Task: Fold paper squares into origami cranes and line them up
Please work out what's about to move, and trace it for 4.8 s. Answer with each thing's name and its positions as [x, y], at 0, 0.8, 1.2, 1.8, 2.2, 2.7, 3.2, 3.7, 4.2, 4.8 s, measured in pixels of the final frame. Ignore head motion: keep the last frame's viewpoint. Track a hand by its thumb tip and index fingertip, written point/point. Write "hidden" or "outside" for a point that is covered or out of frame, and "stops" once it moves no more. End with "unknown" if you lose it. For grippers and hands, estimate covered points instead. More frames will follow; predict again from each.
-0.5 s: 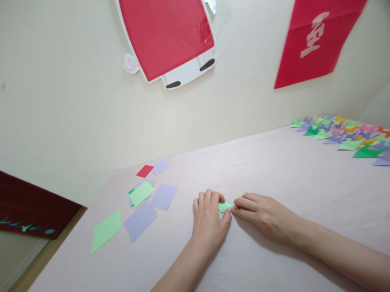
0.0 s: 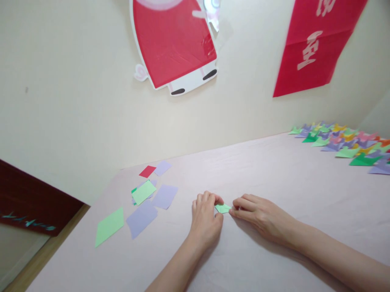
folded light green origami paper: [223, 208] [221, 206] [220, 199] [220, 202] [220, 200] [220, 202] [227, 202] [225, 209] [224, 208] [228, 208]
left hand: [215, 214]/[223, 206] [216, 209]/[223, 205] [216, 193]/[217, 201] [221, 200]/[222, 200] [221, 204]/[221, 194] [221, 205]/[223, 196] [226, 203]/[222, 206] [220, 205]/[225, 201] [215, 212]/[226, 209] [226, 207]/[226, 210]
right hand: [239, 215]/[231, 217] [226, 203]/[227, 210] [223, 198]/[227, 206] [223, 199]/[226, 207] [224, 199]/[227, 202] [224, 201]/[229, 204] [223, 202]/[228, 205] [227, 201]/[231, 207] [229, 209]/[228, 215] [237, 202]/[230, 208]

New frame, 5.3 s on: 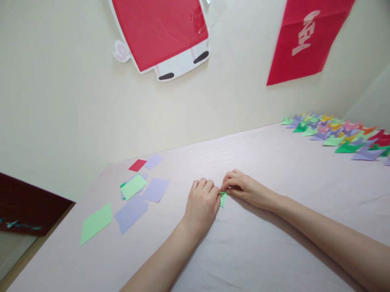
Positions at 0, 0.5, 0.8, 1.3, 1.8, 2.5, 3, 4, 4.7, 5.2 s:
folded light green origami paper: [222, 198] [219, 198] [217, 199] [217, 199] [218, 198] [213, 179] [214, 187] [211, 182] [211, 181] [210, 184]
left hand: [220, 195]/[219, 197] [217, 192]/[216, 194] [214, 190]/[215, 193] [212, 188]/[215, 192] [216, 191]/[216, 191] [214, 181]/[208, 174] [221, 188]/[222, 186] [212, 181]/[213, 184] stops
right hand: [225, 189]/[222, 195] [219, 192]/[222, 193] [217, 194]/[220, 193] [218, 193]/[219, 195] [216, 192]/[219, 193] [217, 176]/[221, 179] [216, 181]/[214, 186] [213, 180]/[213, 181] [213, 178]/[214, 182] [214, 176]/[216, 181]

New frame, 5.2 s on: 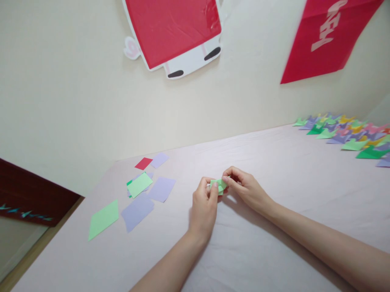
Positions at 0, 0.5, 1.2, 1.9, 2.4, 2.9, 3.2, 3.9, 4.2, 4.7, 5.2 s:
folded light green origami paper: [219, 187] [217, 190] [216, 185] [218, 190] [217, 192] [216, 191] [216, 192] [220, 189] [215, 190] [218, 195] [215, 197]
left hand: [218, 182]/[220, 187] [221, 182]/[223, 188] [218, 207]/[222, 188] [232, 216]/[219, 192] [228, 217]/[216, 194] [223, 216]/[213, 196] [222, 217]/[212, 196] [219, 200]/[218, 191] [217, 194]/[218, 189] [213, 195]/[218, 188] [207, 197]/[217, 198]
right hand: [223, 178]/[224, 183] [223, 177]/[228, 185] [221, 178]/[226, 187] [219, 184]/[220, 178] [225, 180]/[218, 170] [227, 174]/[220, 167] [214, 186]/[210, 174] [227, 179]/[215, 176] [224, 185]/[219, 186] [220, 179]/[217, 180] [220, 201]/[215, 201]

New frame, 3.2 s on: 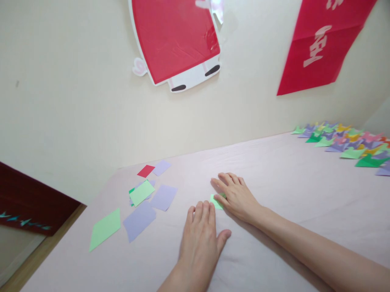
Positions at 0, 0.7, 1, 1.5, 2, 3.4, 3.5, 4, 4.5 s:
left hand: [224, 227]/[214, 205] [221, 209]/[220, 200] [219, 203]/[220, 198] [215, 204]/[220, 197] [210, 206]/[219, 207] [218, 201]/[219, 205] [218, 200]/[219, 205] [219, 199]/[220, 202] [217, 195]/[218, 200]
right hand: [216, 194]/[211, 182] [228, 188]/[217, 185] [226, 194]/[221, 195] [222, 188]/[219, 188] [222, 210]/[217, 210] [224, 199]/[225, 203] [223, 197]/[224, 202] [223, 196]/[222, 201] [217, 191]/[221, 199]

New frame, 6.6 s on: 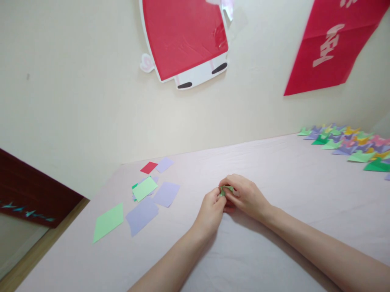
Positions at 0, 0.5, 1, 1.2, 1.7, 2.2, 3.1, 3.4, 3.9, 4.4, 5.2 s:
folded light green origami paper: [226, 191] [228, 191] [222, 193] [220, 193] [220, 193] [221, 194] [215, 197] [217, 195] [221, 193] [218, 195] [218, 196]
left hand: [231, 196]/[235, 194] [231, 190]/[235, 195] [224, 187]/[226, 198] [221, 186]/[224, 198] [229, 219]/[222, 195] [234, 219]/[220, 195] [223, 225]/[206, 201] [232, 227]/[215, 194] [235, 223]/[220, 193] [237, 222]/[219, 193] [218, 206]/[217, 187]
right hand: [226, 188]/[221, 189] [227, 188]/[222, 192] [225, 187]/[226, 191] [225, 184]/[229, 191] [220, 188]/[223, 192] [226, 184]/[227, 190] [224, 187]/[217, 176] [224, 187]/[218, 175] [231, 181]/[225, 172] [225, 186]/[217, 176] [227, 185]/[220, 181]

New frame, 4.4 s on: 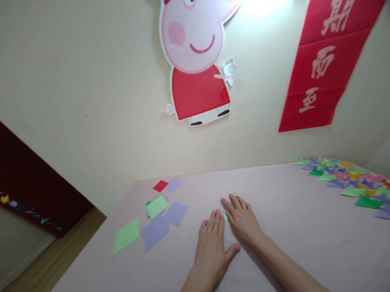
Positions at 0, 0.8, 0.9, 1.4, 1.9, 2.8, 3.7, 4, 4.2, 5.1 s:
left hand: [239, 245]/[224, 216] [222, 228]/[221, 210] [225, 224]/[225, 215] [222, 220]/[222, 219] [225, 220]/[225, 220] [224, 216]/[223, 218] [227, 213]/[227, 217] [228, 213]/[227, 219] [226, 212]/[225, 217] [225, 211]/[225, 216]
right hand: [229, 210]/[222, 199] [231, 209]/[225, 205] [231, 211]/[226, 214] [232, 219]/[227, 223] [228, 216]/[230, 220] [231, 208]/[230, 212] [226, 208]/[227, 214] stops

